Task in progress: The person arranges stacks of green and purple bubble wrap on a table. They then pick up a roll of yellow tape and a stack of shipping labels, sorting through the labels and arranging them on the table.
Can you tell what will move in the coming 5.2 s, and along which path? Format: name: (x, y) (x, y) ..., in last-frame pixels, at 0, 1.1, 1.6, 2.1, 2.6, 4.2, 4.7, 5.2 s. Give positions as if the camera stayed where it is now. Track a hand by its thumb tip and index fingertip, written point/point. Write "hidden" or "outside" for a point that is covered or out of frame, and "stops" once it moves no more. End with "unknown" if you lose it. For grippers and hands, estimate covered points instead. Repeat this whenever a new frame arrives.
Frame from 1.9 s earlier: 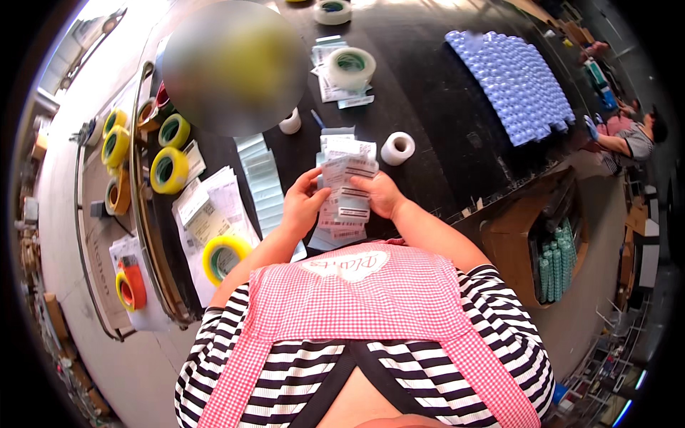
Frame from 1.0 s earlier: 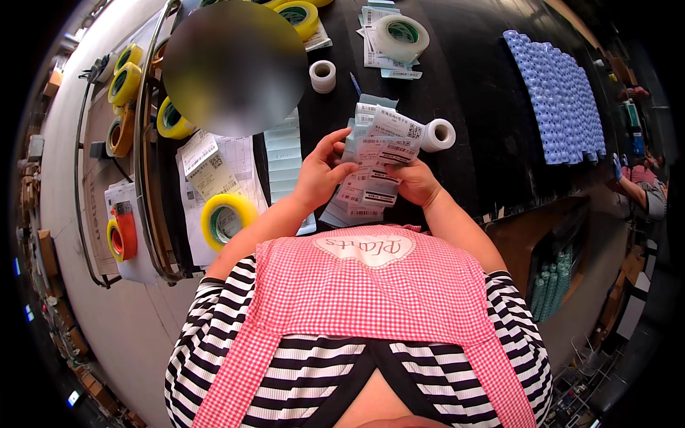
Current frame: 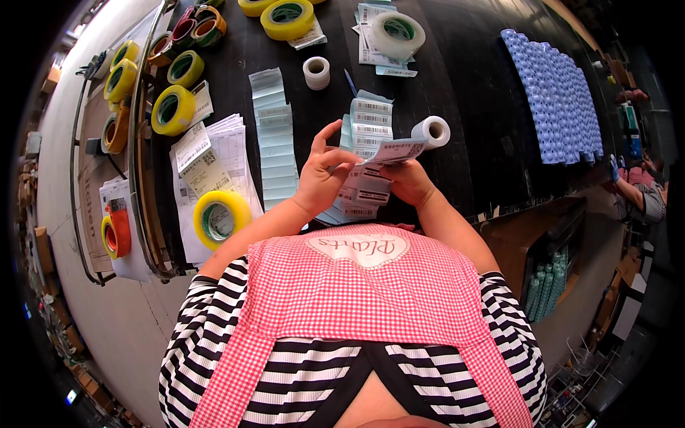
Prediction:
stack of white shipping labels: (380, 166) (372, 170) (377, 162) (379, 163) (378, 162) (392, 152) (397, 153) (397, 159)
long blue barcode label strip: (369, 124) (366, 124) (363, 116) (362, 116) (355, 118) (351, 122) stops
left hand: (347, 169)/(361, 163) (345, 170)/(347, 161) (353, 170)/(357, 154) (356, 162)/(346, 148) (347, 148)/(337, 135) (339, 145)/(343, 138) (334, 144)/(337, 134) (338, 148)/(338, 136)
right hand: (382, 172)/(373, 151) (373, 175)/(367, 156) (386, 174)/(375, 151) (388, 167)/(377, 148) (393, 162)/(380, 145) (398, 157)/(394, 140) (404, 160)/(398, 142) (408, 164)/(401, 144)

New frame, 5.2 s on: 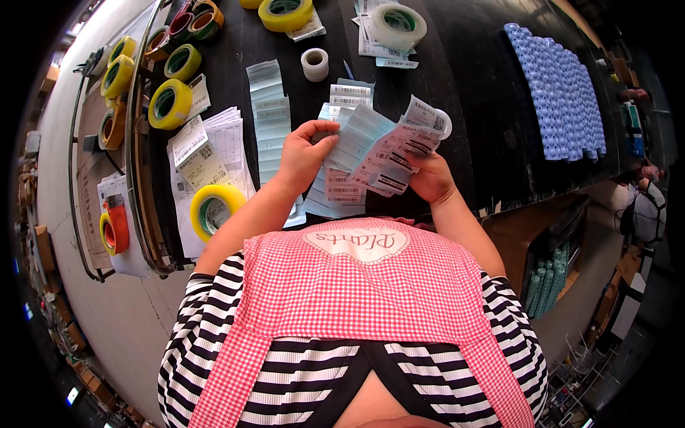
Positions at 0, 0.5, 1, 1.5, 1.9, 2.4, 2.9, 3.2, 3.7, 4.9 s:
stack of white shipping labels: (397, 152) (385, 158) (383, 158) (418, 136) (442, 123) (464, 114) (482, 127) (485, 130) (488, 176) (427, 135)
short pale blue label strip: hidden hidden hidden (340, 155) (337, 163) (333, 160) (325, 158) (332, 154) (330, 141) (295, 133)
long blue barcode label strip: (347, 109) (365, 113) (355, 114) (368, 109) (393, 98) (407, 87) (415, 109) (418, 107) (413, 145) (373, 130)
left hand: (336, 140)/(337, 128) (349, 147)/(342, 133) (349, 141)/(342, 147) (340, 137)/(336, 146) (345, 141)/(338, 148) (348, 125)/(342, 133) (343, 119)/(336, 128) (344, 123)/(335, 133) (329, 116)/(331, 126) (281, 111)/(287, 123)
right hand: (408, 157)/(402, 136) (394, 159)/(391, 138) (392, 157)/(387, 139) (418, 143)/(405, 129) (447, 129)/(437, 113) (468, 118)/(459, 101) (485, 130)/(461, 108) (487, 132)/(462, 113) (490, 161)/(470, 150) (428, 144)/(422, 122)

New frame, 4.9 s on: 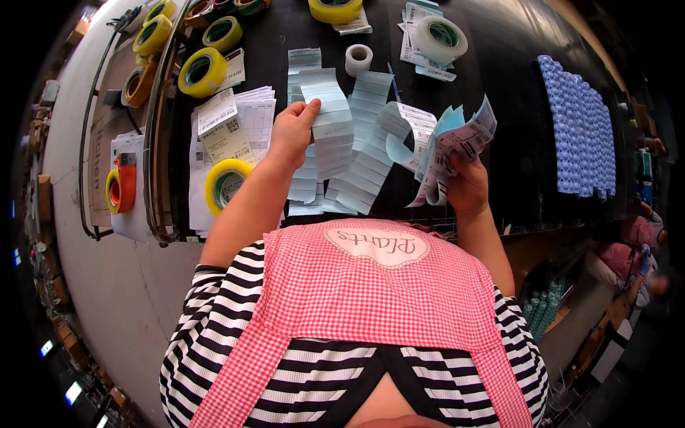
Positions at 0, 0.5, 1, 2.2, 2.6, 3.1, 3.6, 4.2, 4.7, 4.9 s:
stack of white shipping labels: (455, 148) (400, 150) (396, 154) (397, 153) (396, 153) (377, 151) (371, 152) (376, 138) (377, 136) (365, 129)
short pale blue label strip: (329, 123) (310, 135) (243, 136) (227, 150) stops
long blue barcode label strip: (405, 134) (367, 126) (366, 126) (369, 123) (364, 143) (351, 122) (353, 118) hidden hidden hidden
yellow tape roll: (231, 187) (231, 187) (231, 187) (213, 165) (227, 160) stops
left hand: (318, 100)/(320, 112) (295, 108)/(300, 119) (236, 125)/(215, 109) (201, 172)/(193, 152) (192, 164)/(163, 154) (37, 262)/(38, 275) (308, 174)/(311, 158) (317, 139)/(312, 138) (338, 140)/(330, 136) (336, 134)/(328, 129)
right hand: (455, 157)/(452, 134) (406, 155)/(402, 136) (399, 160)/(397, 144) (399, 161)/(398, 143) (399, 161)/(397, 142) (386, 159)/(382, 142) (377, 158)/(374, 135) (376, 156)/(374, 131) (378, 152)/(375, 129) (373, 145)/(371, 124)

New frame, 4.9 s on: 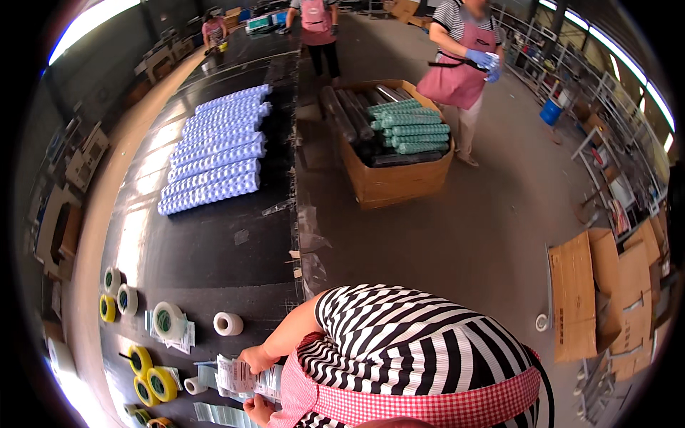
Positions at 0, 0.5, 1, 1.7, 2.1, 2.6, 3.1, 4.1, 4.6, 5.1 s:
stack of white shipping labels: (243, 378) (230, 373) (243, 377) (251, 373) (253, 372) (253, 372) (250, 373) (241, 377) (241, 376) (256, 383)
left hand: (254, 392)/(251, 398) (257, 377)/(253, 381) (257, 389)/(254, 393) (257, 414)/(248, 407) outside (261, 409)/(259, 408) (259, 394)/(255, 400) (245, 394)/(245, 395) (252, 399)/(246, 395) (263, 398)/(259, 407)

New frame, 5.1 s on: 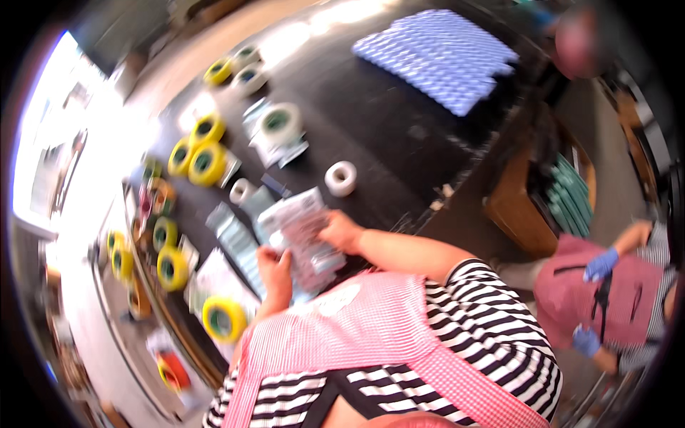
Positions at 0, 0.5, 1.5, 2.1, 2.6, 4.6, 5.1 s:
stack of white shipping labels: (303, 235) (332, 226) (320, 204) (311, 211) (325, 217) (322, 218) (314, 218)
long blue barcode label strip: hidden (288, 226) (282, 225) (271, 214) (282, 230) stops
left hand: (289, 250)/(276, 253) (299, 244)/(284, 245) (283, 233)/(275, 220) (286, 233)/(275, 221) (282, 229)/(271, 218) (216, 289)/(216, 284) (223, 303)/(225, 290)
right hand: (317, 236)/(304, 224) (336, 226)/(326, 217) (325, 205)/(312, 195) (318, 207)/(307, 198) (328, 214)/(315, 209) (328, 220)/(317, 212) (319, 224)/(306, 216)

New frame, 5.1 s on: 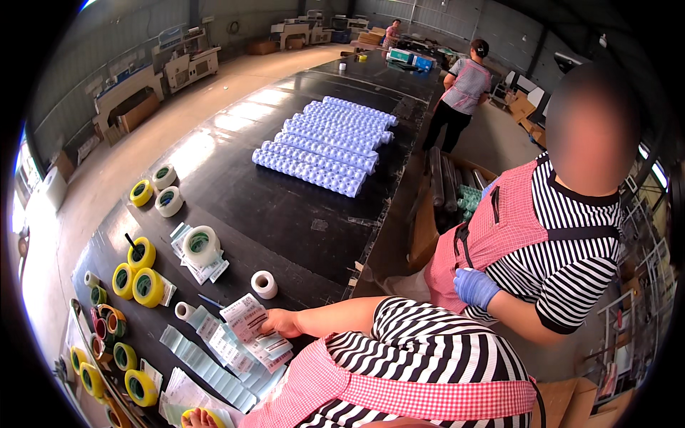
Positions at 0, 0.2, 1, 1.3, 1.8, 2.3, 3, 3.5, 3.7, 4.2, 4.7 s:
stack of white shipping labels: (255, 330) (261, 328) (262, 327) (262, 327) (269, 320) (270, 319) (269, 317) (263, 327) (261, 327) (264, 329) (266, 329)
short pale blue label strip: (198, 415) (198, 415) (198, 415) (198, 415) (198, 415) (198, 415) (218, 412) (207, 413) stops
left hand: (202, 420)/(199, 409) (186, 409)/(196, 401) (195, 408)/(195, 408) (196, 412)/(187, 412) (221, 374)/(214, 368) (231, 377)/(226, 371) (188, 416)/(184, 411) (183, 415)/(180, 409) (180, 409)/(176, 402) (174, 404)/(159, 398) (178, 409)/(167, 399)
right hand: (260, 333)/(247, 329) (267, 331)/(254, 326) (268, 331)/(255, 326) (268, 333)/(255, 328) (275, 325)/(262, 317) (275, 323)/(261, 315) (276, 321)/(261, 314) (269, 330)/(255, 324) (267, 330)/(254, 324) (270, 331)/(258, 326) (275, 330)/(263, 324)

